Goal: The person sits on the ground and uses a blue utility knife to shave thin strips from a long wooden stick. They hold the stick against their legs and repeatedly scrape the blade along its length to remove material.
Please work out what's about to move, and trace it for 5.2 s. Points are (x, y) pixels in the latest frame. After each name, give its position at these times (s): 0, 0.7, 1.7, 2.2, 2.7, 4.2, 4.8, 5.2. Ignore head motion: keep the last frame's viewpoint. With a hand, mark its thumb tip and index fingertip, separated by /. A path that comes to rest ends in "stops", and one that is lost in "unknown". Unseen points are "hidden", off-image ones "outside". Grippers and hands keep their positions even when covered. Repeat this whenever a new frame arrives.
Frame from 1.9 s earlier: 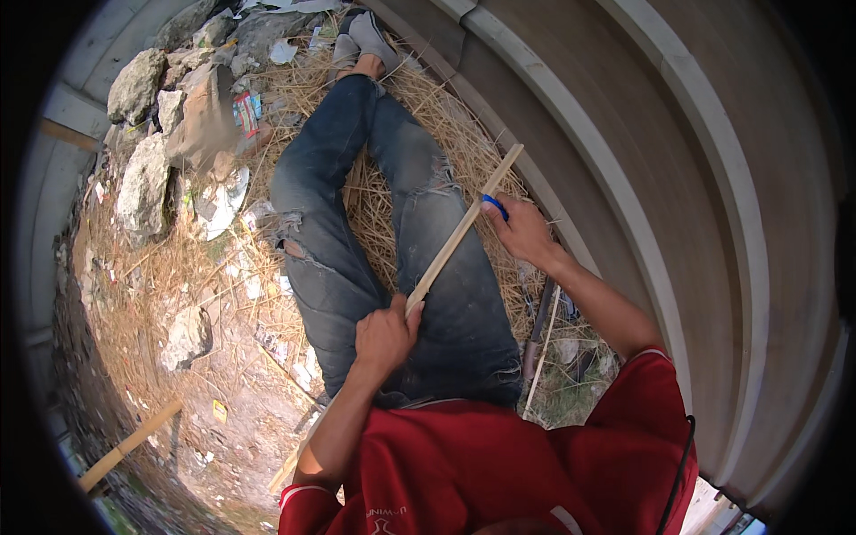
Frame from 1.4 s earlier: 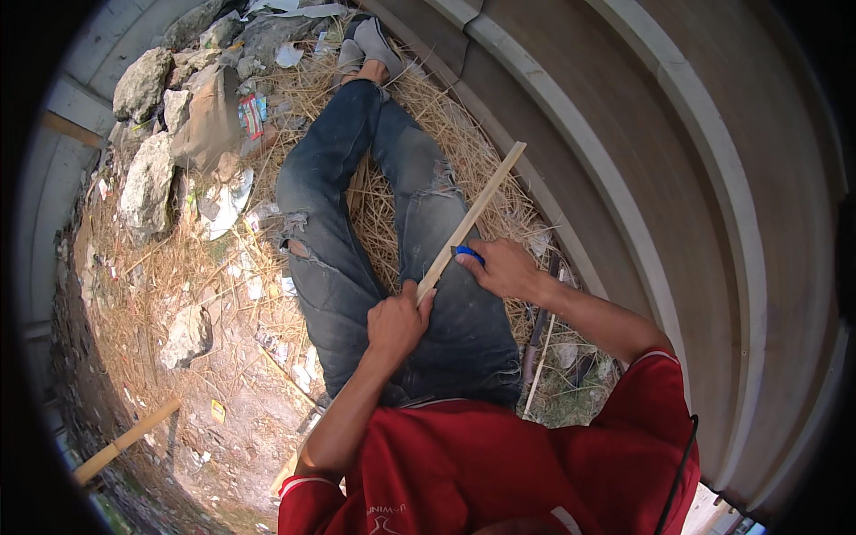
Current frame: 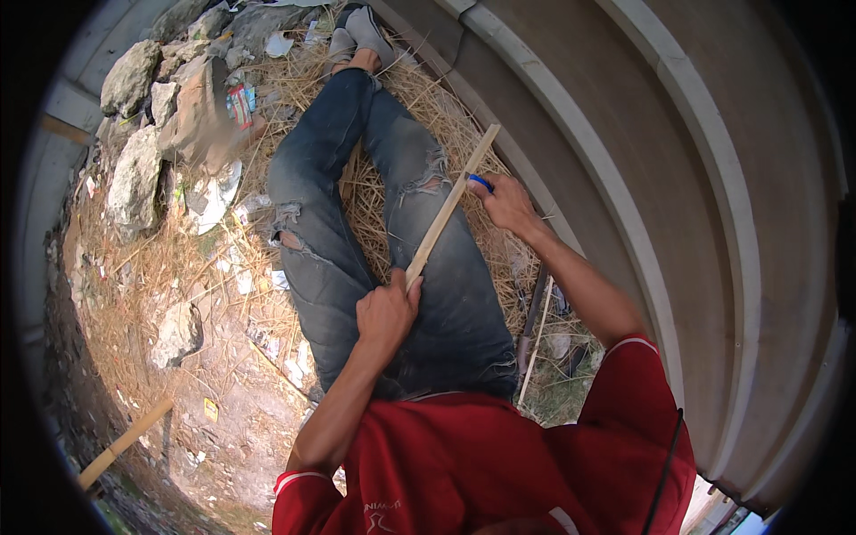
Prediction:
long wooden stick: (413, 272) (410, 284) (422, 267) (414, 288) (414, 290) (411, 282) (413, 296) (415, 293)
blue utility knife: (483, 183) (531, 165) (456, 234) (489, 211) (513, 166) (462, 227) (533, 165) (529, 192)
left hand: (419, 283)/(399, 287) (411, 296)/(394, 302) (421, 279)/(410, 290) (411, 298)/(401, 309) (412, 303)/(395, 310) (411, 295)/(394, 304) (414, 306)/(398, 313) (407, 283)/(404, 280)
right hand: (473, 185)/(483, 190) (529, 163)/(533, 180) (459, 228)/(472, 230) (478, 216)/(493, 225) (500, 164)/(508, 177) (454, 230)/(467, 229) (525, 163)/(532, 176) (509, 188)/(509, 195)

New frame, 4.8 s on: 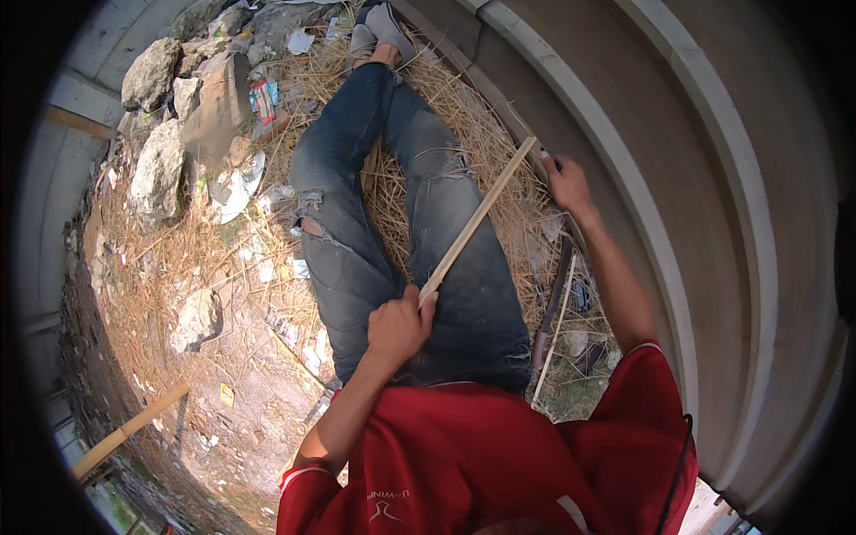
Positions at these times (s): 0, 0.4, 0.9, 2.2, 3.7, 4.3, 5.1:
long wooden stick: (431, 286) (432, 282) (431, 285) (456, 250) (451, 244) (439, 249) (435, 275)
blue utility knife: (551, 159) (547, 185) (526, 194) (476, 242) (480, 234) (482, 199) (539, 147)
left hand: (431, 296)/(415, 303) (424, 272)/(421, 270) (385, 218)/(377, 198) (456, 259)/(448, 235) (462, 244)/(451, 217) (445, 253)/(437, 237) (444, 280)/(437, 254)
right hand: (543, 156)/(551, 170) (527, 181)/(527, 189) (501, 191)/(507, 193) (469, 247)/(487, 254) (473, 230)/(489, 239) (474, 199)/(493, 206) (530, 143)/(539, 155)

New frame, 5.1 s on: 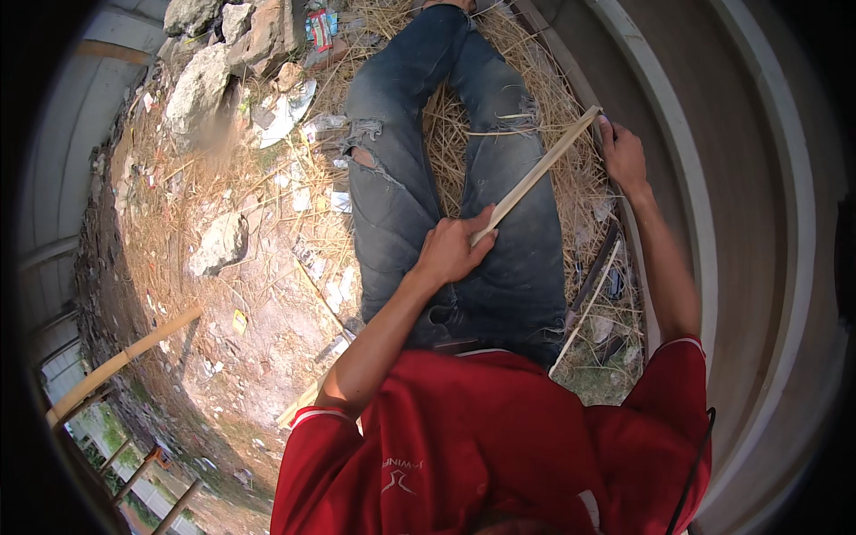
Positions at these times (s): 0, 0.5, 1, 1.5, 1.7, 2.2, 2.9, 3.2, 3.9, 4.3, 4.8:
long wooden stick: (483, 230) (480, 227) (476, 228) (477, 218) (473, 207) (468, 235) (468, 237) (469, 235) (465, 244) (463, 247) (460, 252)
blue utility knife: (609, 123) (581, 139) (611, 122) (556, 159) (574, 107) (583, 154) (545, 180) (543, 181) (598, 148) (639, 140) (628, 141)
left hand: (492, 236)/(489, 209) (490, 232)/(486, 207) (485, 234)/(482, 208) (479, 230)/(477, 197) (472, 228)/(471, 195) (469, 250)/(470, 220) (463, 256)/(464, 224) (462, 255)/(463, 222) (461, 265)/(463, 231) (458, 269)/(460, 233) (455, 272)/(458, 238)
right hand: (602, 116)/(606, 131) (571, 143)/(579, 155) (596, 125)/(603, 140) (549, 163)/(562, 161) (577, 108)/(583, 122) (576, 152)/(581, 165) (542, 183)/(552, 189) (549, 168)/(558, 176) (579, 150)/(585, 158) (618, 134)/(618, 154) (618, 141)/(618, 157)

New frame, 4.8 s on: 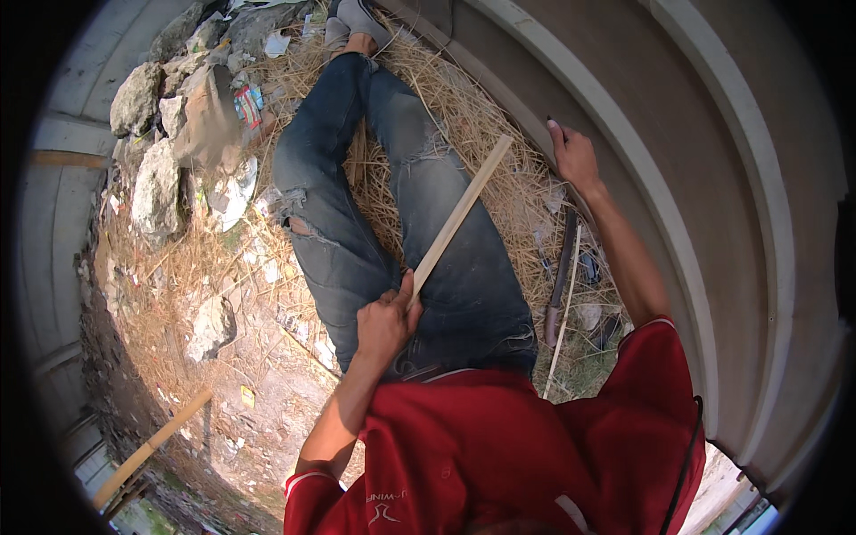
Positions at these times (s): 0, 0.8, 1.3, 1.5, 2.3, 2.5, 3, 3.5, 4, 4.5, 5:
long wooden stick: (416, 285) (416, 285) (411, 228) (419, 230) (428, 246) (418, 283) (409, 304) (114, 274) (216, 217) (355, 216) (346, 227)
blue utility knife: (555, 126) (550, 126) (493, 164) (478, 153) (447, 240) (458, 219) (532, 117) (491, 156) (434, 187) (386, 173) (354, 166)
left hand: (417, 304)/(410, 272) (420, 298)/(414, 273) (414, 241)/(417, 221) (418, 236)/(431, 226) (432, 252)/(426, 255) (421, 289)/(414, 294) (413, 314)/(411, 311) unknown
right hand: (543, 131)/(551, 145) (539, 126)/(547, 141) (474, 163)/(481, 174) (468, 159)/(471, 174) (442, 244)/(463, 244) (450, 222)/(471, 230) (531, 116)/(539, 135) (478, 159)/(489, 176) (405, 191)/(414, 195) (361, 161)/(362, 177) (341, 176)/(374, 186)

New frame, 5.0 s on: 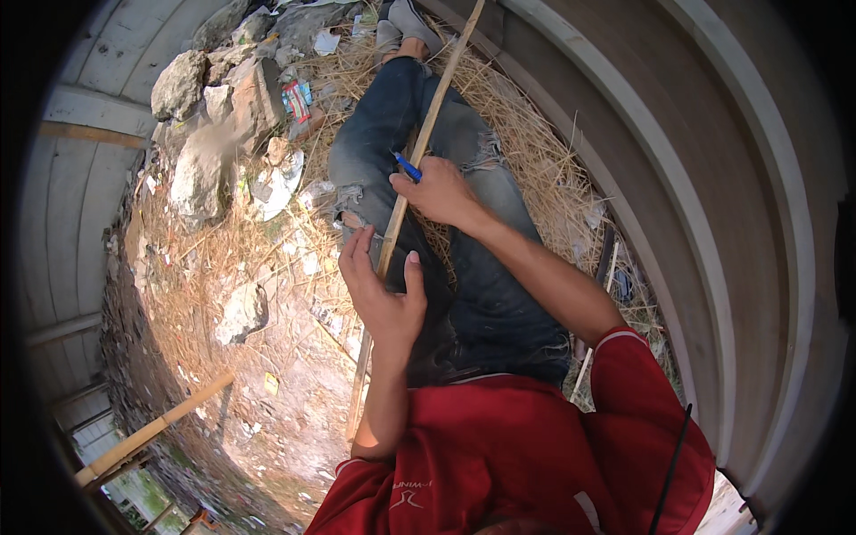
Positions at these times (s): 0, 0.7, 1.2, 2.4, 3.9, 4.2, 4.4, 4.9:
long wooden stick: (395, 227) (416, 228) (415, 227) (510, 39) hidden outside outside outside
blue utility knife: (411, 169) (425, 169) (431, 172) (596, 258) stops
machete with wooden handle: (603, 265) (603, 265) (603, 265) (603, 265) (613, 290) (608, 287) (614, 281) (762, 145)
left hand: (405, 251)/(371, 227) (418, 276)/(427, 278) (420, 285)/(404, 258) outside unknown
right hand: (394, 178)/(424, 190) (408, 175)/(447, 179) (411, 167)/(425, 181) (572, 262)/(595, 253) (572, 330)/(585, 320) (577, 319)/(588, 320) (585, 316)/(595, 317) (733, 231)/(741, 185)

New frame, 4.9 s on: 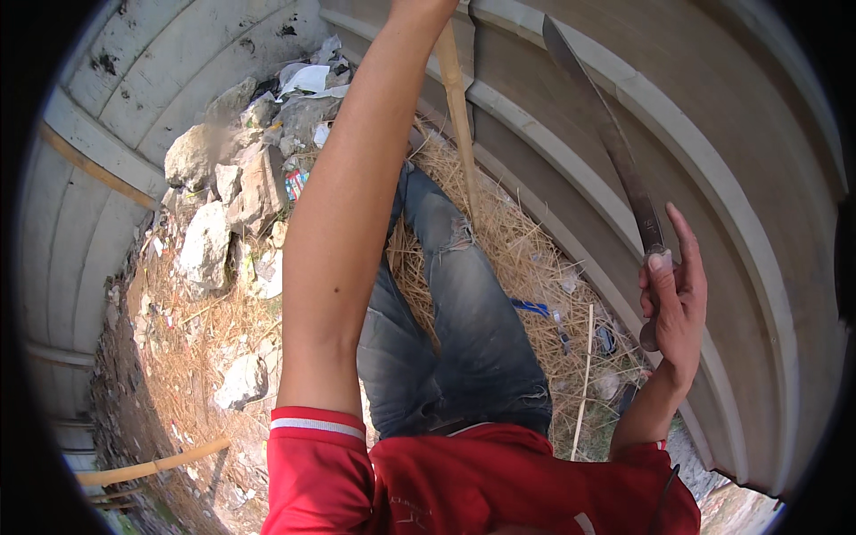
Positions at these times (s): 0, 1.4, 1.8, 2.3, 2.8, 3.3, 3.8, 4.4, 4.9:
long wooden stick: (451, 67) (438, 61) (416, 60) (389, 53) (409, 46) (406, 53) (410, 55) (453, 53) (465, 66)
machete with wooden handle: (626, 174) (747, 140) (537, 186) (521, 187) (517, 148) (733, 175) (764, 184) (563, 138) (605, 139)
right hand: (659, 253)/(667, 213) (716, 194)/(749, 134) (532, 254)/(543, 213) (510, 245)/(514, 209) (546, 203)/(554, 159) (692, 226)/(703, 150) (736, 221)/(767, 158) (534, 250)/(558, 200) (559, 198)/(590, 142)

